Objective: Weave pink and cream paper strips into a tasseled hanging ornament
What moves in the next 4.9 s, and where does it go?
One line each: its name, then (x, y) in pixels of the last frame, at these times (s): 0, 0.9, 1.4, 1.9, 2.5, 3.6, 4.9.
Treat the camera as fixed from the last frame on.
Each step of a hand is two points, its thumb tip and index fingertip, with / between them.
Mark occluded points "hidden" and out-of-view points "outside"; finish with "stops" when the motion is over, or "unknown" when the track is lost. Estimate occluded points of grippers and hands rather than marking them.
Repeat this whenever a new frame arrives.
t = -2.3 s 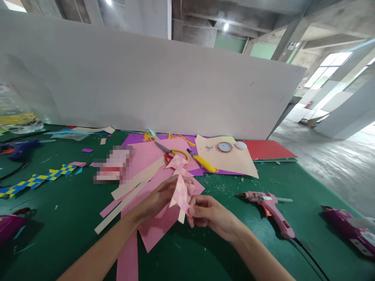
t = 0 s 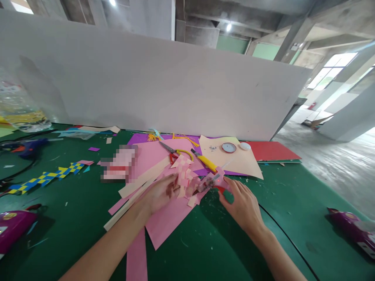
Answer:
right hand: (222, 191)/(223, 179) (222, 192)/(221, 181) (222, 195)/(219, 182) (223, 195)/(221, 183) (224, 194)/(223, 182) (222, 195)/(221, 184) (230, 193)/(226, 182)

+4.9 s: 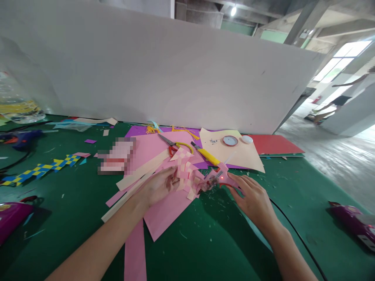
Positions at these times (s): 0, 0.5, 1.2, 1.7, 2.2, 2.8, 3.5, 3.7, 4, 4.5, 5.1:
pink hot glue gun: (220, 176) (221, 176) (217, 176) (217, 176) (220, 176) (220, 176) (219, 176) (220, 176) (222, 176) (222, 173) (273, 185)
left hand: (178, 168)/(178, 170) (179, 168)/(178, 170) (179, 168)/(179, 169) (179, 168)/(179, 169) (179, 168)/(178, 170) (179, 168)/(178, 170) (179, 168)/(178, 169) (179, 168)/(177, 171) (180, 168)/(178, 171) (179, 168)/(179, 169) (186, 171)/(180, 178)
right hand: (230, 186)/(227, 175) (230, 185)/(226, 174) (224, 186)/(224, 174) (224, 186)/(224, 174) (228, 185)/(227, 175) (230, 187)/(227, 176) (229, 186)/(226, 175) (229, 187)/(226, 174) (232, 187)/(229, 174) (225, 187)/(229, 171) (267, 189)/(280, 190)

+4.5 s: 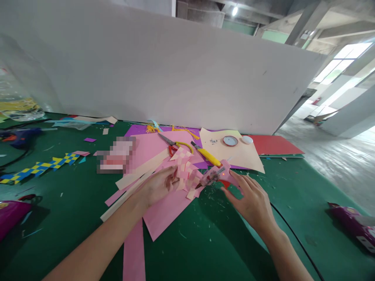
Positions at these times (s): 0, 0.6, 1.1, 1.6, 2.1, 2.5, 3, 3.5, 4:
pink and cream woven paper piece: (186, 170) (188, 173) (196, 183) (194, 181) (192, 185) (192, 184) (191, 180) stops
pink hot glue gun: (221, 173) (272, 186) stops
left hand: (178, 167)/(179, 169) (185, 171)/(179, 178) (198, 184)/(193, 185) (184, 179)/(187, 179) (186, 183)/(188, 184) stops
right hand: (225, 187)/(228, 171) (267, 189)/(279, 191) (215, 184)/(214, 192) (208, 185)/(210, 186) (202, 194)/(203, 195) (200, 192)/(200, 194) (193, 204)/(190, 192) stops

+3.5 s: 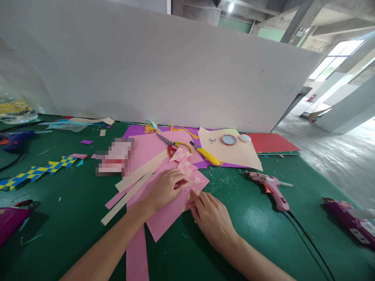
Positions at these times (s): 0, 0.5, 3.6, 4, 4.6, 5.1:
pink and cream woven paper piece: (192, 180) (192, 179) (187, 198) (180, 186) (179, 160) (180, 168)
yellow tassel: (189, 133) (189, 133) (189, 133) (185, 130) (192, 136) (189, 167)
left hand: (184, 184)/(189, 184) (186, 184)/(190, 184) (183, 182)/(177, 183) (172, 166)/(174, 165) (170, 166)/(170, 155) (176, 167)/(174, 164)
right hand: (193, 203)/(191, 191) (193, 205)/(191, 192) (211, 140)/(211, 138) (187, 133)/(190, 130) (192, 136)/(193, 136) (194, 163)/(191, 164)

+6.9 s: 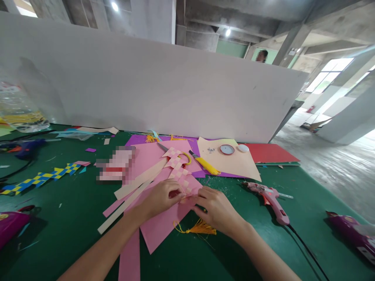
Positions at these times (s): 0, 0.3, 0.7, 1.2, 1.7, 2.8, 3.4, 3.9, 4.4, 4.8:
pink hot glue gun: (270, 196) (270, 196) (270, 196) (270, 196) (270, 196) (270, 196) (270, 196) (232, 183) (209, 188) (208, 188)
left hand: (187, 194)/(183, 200) (186, 195)/(183, 199) (188, 205)/(189, 199) (186, 201)/(187, 199) (184, 195)/(183, 199) (182, 192)/(182, 195) (182, 192)/(184, 193) (182, 190)/(182, 192) stops
right hand: (193, 206)/(188, 204) (191, 207)/(188, 207) (193, 206)/(190, 206) (195, 204)/(193, 205) (195, 205)/(188, 201) (195, 204)/(187, 203) (264, 205)/(279, 211) (235, 197)/(241, 187) (215, 202)/(217, 190) (215, 203)/(216, 191)

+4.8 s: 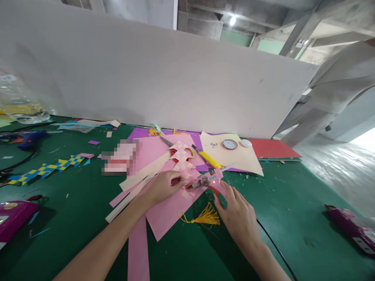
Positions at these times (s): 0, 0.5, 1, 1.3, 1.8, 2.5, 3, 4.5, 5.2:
pink hot glue gun: (212, 181) (211, 184) (213, 185) (215, 183) (217, 184) (221, 185) (219, 184) (213, 183) (215, 182)
right hand: (219, 195)/(220, 184) (218, 198)/(218, 187) (221, 199)/(221, 188) (222, 197)/(223, 187) (224, 198)/(225, 187) (229, 199)/(229, 188) (226, 197)/(226, 187) (220, 197)/(220, 187) (220, 197)/(222, 187)

